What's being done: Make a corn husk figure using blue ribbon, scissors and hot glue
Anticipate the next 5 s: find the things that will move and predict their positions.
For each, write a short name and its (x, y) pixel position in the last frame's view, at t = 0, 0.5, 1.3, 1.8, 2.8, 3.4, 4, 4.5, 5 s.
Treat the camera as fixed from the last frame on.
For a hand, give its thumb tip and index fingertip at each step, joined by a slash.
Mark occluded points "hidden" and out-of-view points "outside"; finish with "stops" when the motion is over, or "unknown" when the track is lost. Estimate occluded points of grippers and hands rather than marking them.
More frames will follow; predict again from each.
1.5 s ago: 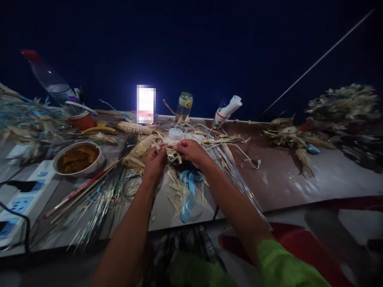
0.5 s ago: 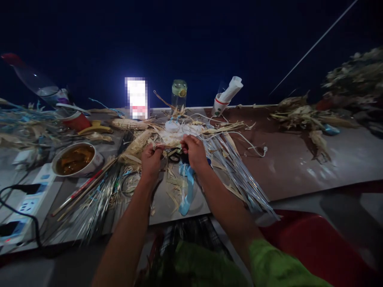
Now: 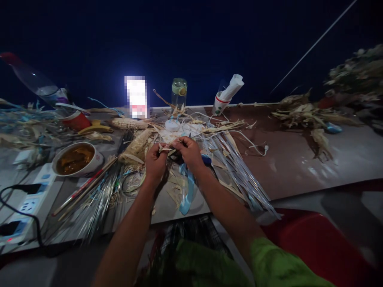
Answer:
left hand: (169, 147)/(169, 148) (169, 146)/(165, 148) (173, 148)/(169, 149) (172, 146)/(171, 146) (176, 154)/(174, 153) (171, 148)/(165, 151) (174, 150)/(168, 151) (174, 150)/(171, 152) (167, 150)/(161, 155)
right hand: (171, 143)/(173, 144) (174, 145)/(171, 141) (176, 140)/(177, 145) (179, 140)/(180, 145) (173, 150)/(177, 153) (174, 142)/(172, 144) (173, 147)/(173, 151) (171, 149)/(174, 154) (184, 139)/(187, 146)

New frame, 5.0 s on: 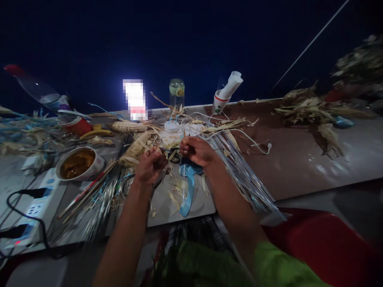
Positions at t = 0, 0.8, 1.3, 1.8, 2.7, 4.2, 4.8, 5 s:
small folded corn husk piece: (162, 151) (172, 147) (170, 146) (170, 147) (171, 151) (173, 148) (162, 144) (162, 143)
blue hot glue gun: (191, 161) (191, 161) (191, 161) (191, 161) (191, 161) (191, 161) (191, 161) (187, 154)
left hand: (164, 152)/(159, 157) (169, 149)/(173, 147) (166, 149)/(163, 149) (170, 151)/(165, 148) (172, 154)/(167, 152) (169, 153)/(167, 152) (161, 151)/(159, 150) (159, 151)/(158, 150)
right hand: (180, 140)/(185, 147) (177, 142)/(177, 144) (175, 142)/(176, 144) (174, 143)/(175, 144) (172, 146)/(172, 146) (173, 142)/(176, 148) (199, 145)/(199, 147) (196, 159)/(196, 152)

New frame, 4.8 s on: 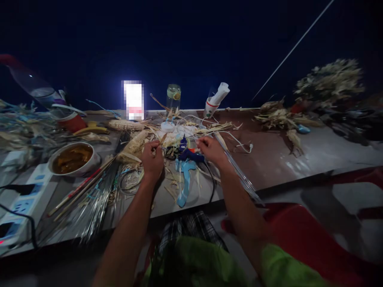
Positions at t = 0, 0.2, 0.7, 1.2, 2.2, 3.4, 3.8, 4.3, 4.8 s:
blue hot glue gun: (187, 153) (184, 150) (191, 142) (200, 131) (191, 140) (188, 142) (189, 142) (189, 142) (192, 140)
light blue ribbon: (185, 180) (185, 180) (185, 180) (211, 164) (209, 170) (212, 173) stops
left hand: (161, 147)/(160, 146) (159, 146)/(158, 145) (157, 146)/(157, 145) (156, 145)/(155, 144) (158, 142)/(152, 144) (160, 143)/(154, 144) stops
right hand: (195, 142)/(194, 144) (191, 155)/(191, 150) (195, 150)/(194, 141) (192, 140)/(189, 137) (182, 149)/(180, 147) (179, 152)/(176, 150) (180, 152)/(177, 152) stops

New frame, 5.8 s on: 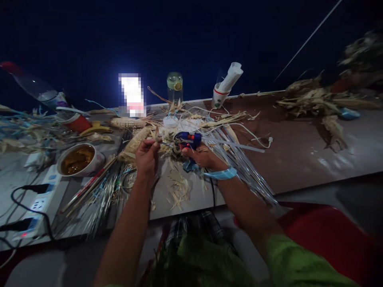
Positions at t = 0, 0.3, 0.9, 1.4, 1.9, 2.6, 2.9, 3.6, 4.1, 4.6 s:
small folded corn husk piece: (159, 140) (158, 140) (156, 138) (160, 138) (159, 140) (158, 146) (162, 141) (165, 140) stops
blue hot glue gun: (191, 140) (193, 140) (193, 143) (186, 156) stops
light blue ribbon: (219, 174) (219, 174) (232, 187) (215, 211) (192, 211) stops
left hand: (160, 143)/(153, 143) (157, 143)/(151, 143) (158, 143)/(153, 142) (160, 145)/(156, 143) (160, 144)/(156, 144) (156, 145)/(157, 145) (159, 145)/(159, 145) (164, 145)/(163, 143) (166, 147)/(164, 145) (167, 147)/(167, 148)
right hand: (182, 149)/(179, 149) (184, 150)/(181, 148) (195, 152)/(196, 140) (187, 146)/(180, 138) (165, 147)/(159, 143) (162, 155)/(155, 144) (163, 146)/(163, 141) (166, 143)/(167, 146) (167, 142)/(168, 140) (169, 139)/(172, 144)

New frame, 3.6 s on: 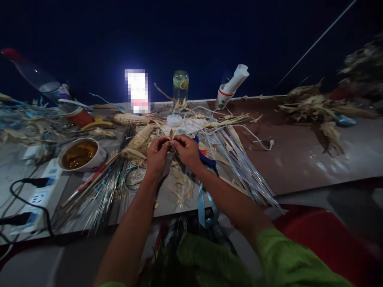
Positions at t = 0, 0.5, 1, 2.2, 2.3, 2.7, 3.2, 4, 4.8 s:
small folded corn husk piece: (171, 138) (170, 138) (172, 139) (161, 137) (161, 137) (157, 136) (157, 135) (157, 136) hidden
left hand: (170, 143)/(169, 140) (172, 144)/(169, 143) (172, 144)/(172, 146) (162, 139)/(161, 141) (161, 139)/(159, 140) (158, 138)/(154, 139) (160, 139)/(156, 140) (158, 139)/(156, 139) (152, 138)/(151, 140)
right hand: (172, 141)/(172, 143) (173, 139)/(173, 138) (175, 136)/(177, 142) (197, 120)/(192, 125) (201, 119)/(197, 121) (214, 102)/(208, 111) (186, 129)/(184, 130) (183, 118)/(179, 118) (161, 120)/(162, 120)

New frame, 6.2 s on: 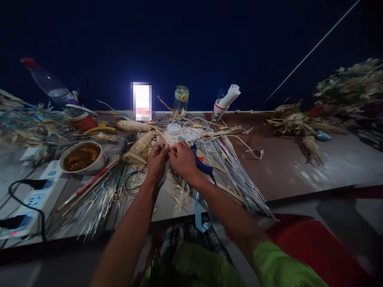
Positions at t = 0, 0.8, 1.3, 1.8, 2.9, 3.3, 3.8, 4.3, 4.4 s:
black-handled scissors: hidden hidden hidden (176, 154) (183, 127) (175, 160) (173, 159) (178, 143) (175, 148)
narrow corn husk strip: (163, 138) (174, 146) (170, 141) (164, 139) (163, 139) (171, 141) (161, 138) stops
left hand: (170, 146)/(167, 147) (178, 149)/(178, 149) (168, 146)/(164, 149) (160, 145)/(160, 149) (160, 144)/(159, 149) (171, 146)/(168, 147) (163, 142)/(160, 144) (158, 142)/(156, 150) (158, 142)/(156, 150)
right hand: (173, 148)/(172, 151) (174, 143)/(178, 148) (181, 139)/(180, 144) (175, 152)/(175, 153) (182, 122)/(182, 123) (170, 148)/(172, 150) (169, 157)/(169, 156) (172, 149)/(171, 146) (167, 154)/(168, 149)

